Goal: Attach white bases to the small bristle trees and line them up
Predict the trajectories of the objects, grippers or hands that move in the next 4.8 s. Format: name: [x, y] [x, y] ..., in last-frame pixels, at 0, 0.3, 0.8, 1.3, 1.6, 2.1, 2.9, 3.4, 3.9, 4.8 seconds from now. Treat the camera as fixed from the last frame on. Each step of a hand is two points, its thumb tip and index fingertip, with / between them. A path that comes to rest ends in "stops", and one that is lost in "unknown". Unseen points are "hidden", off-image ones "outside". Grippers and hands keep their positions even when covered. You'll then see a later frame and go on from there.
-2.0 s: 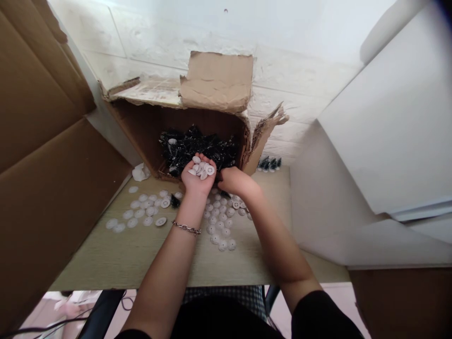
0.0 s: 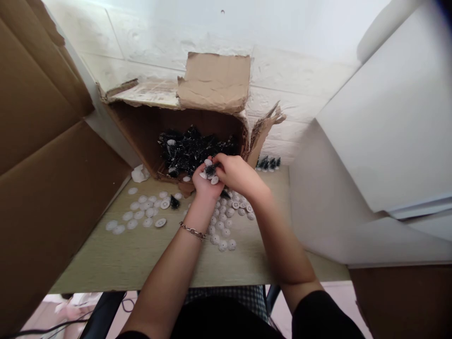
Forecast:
small dark green bristle tree: [210, 169] [210, 170] [208, 171] [208, 172] [208, 171] [207, 169] [289, 151] hidden hidden hidden
right hand: [221, 169]/[215, 165] [216, 163]/[211, 167] [212, 164]/[208, 167] [207, 166]/[201, 160] [203, 174]/[203, 163] [207, 172]/[203, 158] [300, 146]/[291, 150] [286, 162]/[291, 166] [286, 163]/[285, 165] [291, 145]/[293, 142]

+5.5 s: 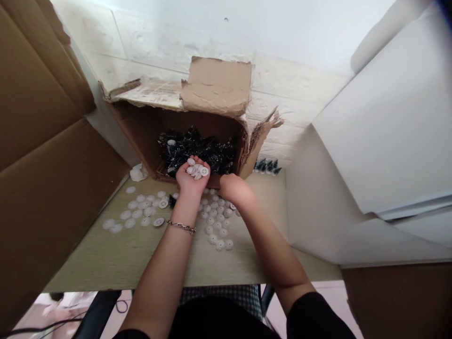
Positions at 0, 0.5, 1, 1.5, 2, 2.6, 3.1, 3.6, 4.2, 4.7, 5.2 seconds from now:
handful of white round bases: [196, 169] [197, 169] [197, 170] [199, 170] [199, 170] [199, 171] [210, 173] [209, 174] [209, 173] [206, 174] [204, 176]
small dark green bristle tree: hidden hidden hidden hidden hidden [222, 186] [216, 161] [211, 161] [211, 163] hidden hidden
left hand: [192, 162]/[191, 157] [192, 163]/[191, 157] [193, 163]/[193, 157] [193, 163]/[195, 157] [194, 163]/[195, 156] [193, 163]/[195, 157] [207, 162]/[207, 161] [204, 162]/[206, 162] stops
right hand: [224, 189]/[221, 186] [221, 190]/[220, 187] [220, 190]/[218, 188] [218, 191]/[216, 187] [218, 192]/[215, 188] [228, 188]/[223, 186] [221, 161]/[214, 159] [217, 163]/[210, 159] [217, 164]/[209, 162] [212, 167]/[203, 163] [207, 169]/[201, 170]

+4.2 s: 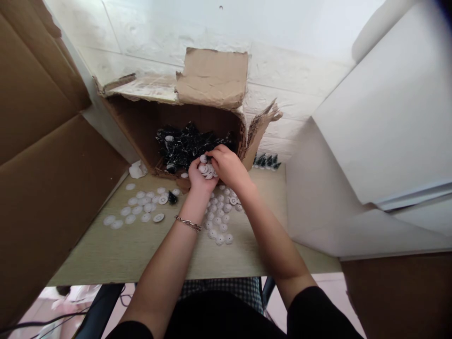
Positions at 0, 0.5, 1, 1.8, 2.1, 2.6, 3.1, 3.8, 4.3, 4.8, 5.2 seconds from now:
small dark green bristle tree: [208, 158] hidden hidden [209, 159] [204, 164] [204, 164] [249, 195] [290, 139] [287, 146] [283, 153] [280, 158]
left hand: [203, 158]/[204, 158] [203, 159]/[203, 159] [202, 160]/[202, 160] [203, 159]/[204, 157] [202, 159]/[205, 158] [203, 159]/[207, 157] [200, 161]/[208, 156] [197, 161]/[203, 154] [199, 161]/[205, 154] [196, 161]/[202, 154] [189, 164]/[194, 153]
right hand: [214, 158]/[206, 157] [209, 161]/[200, 158] [205, 164]/[198, 165] [206, 163]/[203, 149] [201, 173]/[201, 146] [202, 172]/[199, 143] [257, 200]/[225, 180] [283, 138]/[285, 141] [280, 150]/[286, 154] [283, 154]/[284, 158] unknown

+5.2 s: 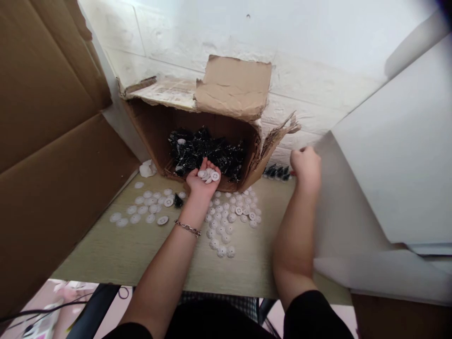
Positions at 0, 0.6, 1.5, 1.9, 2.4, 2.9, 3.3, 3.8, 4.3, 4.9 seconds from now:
left hand: [198, 169]/[204, 158] [203, 168]/[207, 159] [209, 167]/[217, 157] [208, 167]/[219, 158] [208, 166]/[219, 157] [209, 165]/[218, 156] [210, 165]/[219, 157] [208, 164]/[217, 155] [209, 164]/[220, 154] [209, 163]/[220, 154]

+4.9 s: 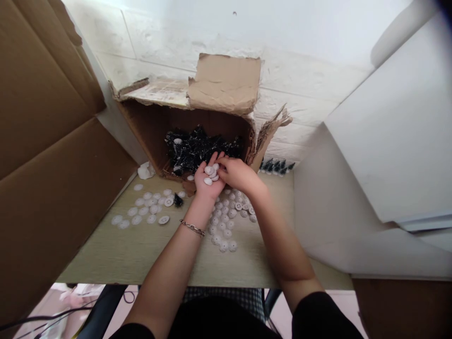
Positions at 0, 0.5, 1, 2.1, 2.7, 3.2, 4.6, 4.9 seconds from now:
left hand: [207, 161]/[217, 151] [206, 161]/[217, 152] [205, 162]/[215, 151] [205, 161]/[216, 150] [207, 162]/[216, 150] [208, 162]/[218, 151] [214, 163]/[217, 161] [209, 162]/[215, 152]
right hand: [222, 170]/[216, 167] [222, 170]/[220, 167] [226, 168]/[226, 164] [223, 171]/[217, 170] [213, 171]/[213, 171] [215, 172]/[216, 171] [221, 162]/[220, 162] [219, 167]/[215, 168]

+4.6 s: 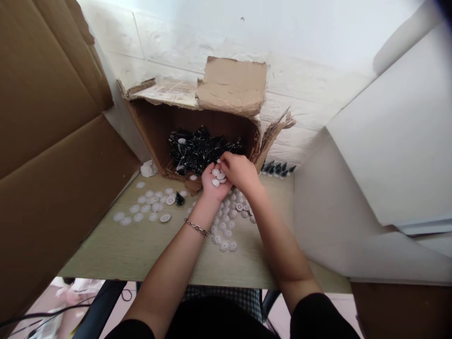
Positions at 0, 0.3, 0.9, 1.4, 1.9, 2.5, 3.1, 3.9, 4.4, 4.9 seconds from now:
handful of white round bases: [218, 175] [214, 173] [213, 172] [212, 176] [214, 171] [212, 172] [198, 165] [202, 165] stops
left hand: [216, 163]/[220, 161] [212, 162]/[218, 152] [211, 162]/[217, 151] [213, 161]/[222, 151] [209, 161]/[218, 151] [208, 161]/[217, 150] [185, 156]/[194, 145] [192, 157]/[199, 146] stops
right hand: [224, 162]/[223, 162] [222, 167]/[218, 168] [221, 171]/[219, 173] [214, 168]/[211, 172] [222, 182]/[220, 179] [224, 165]/[220, 164] [228, 167]/[223, 163] [223, 165]/[222, 165] [221, 162]/[226, 148] [222, 162]/[230, 148]

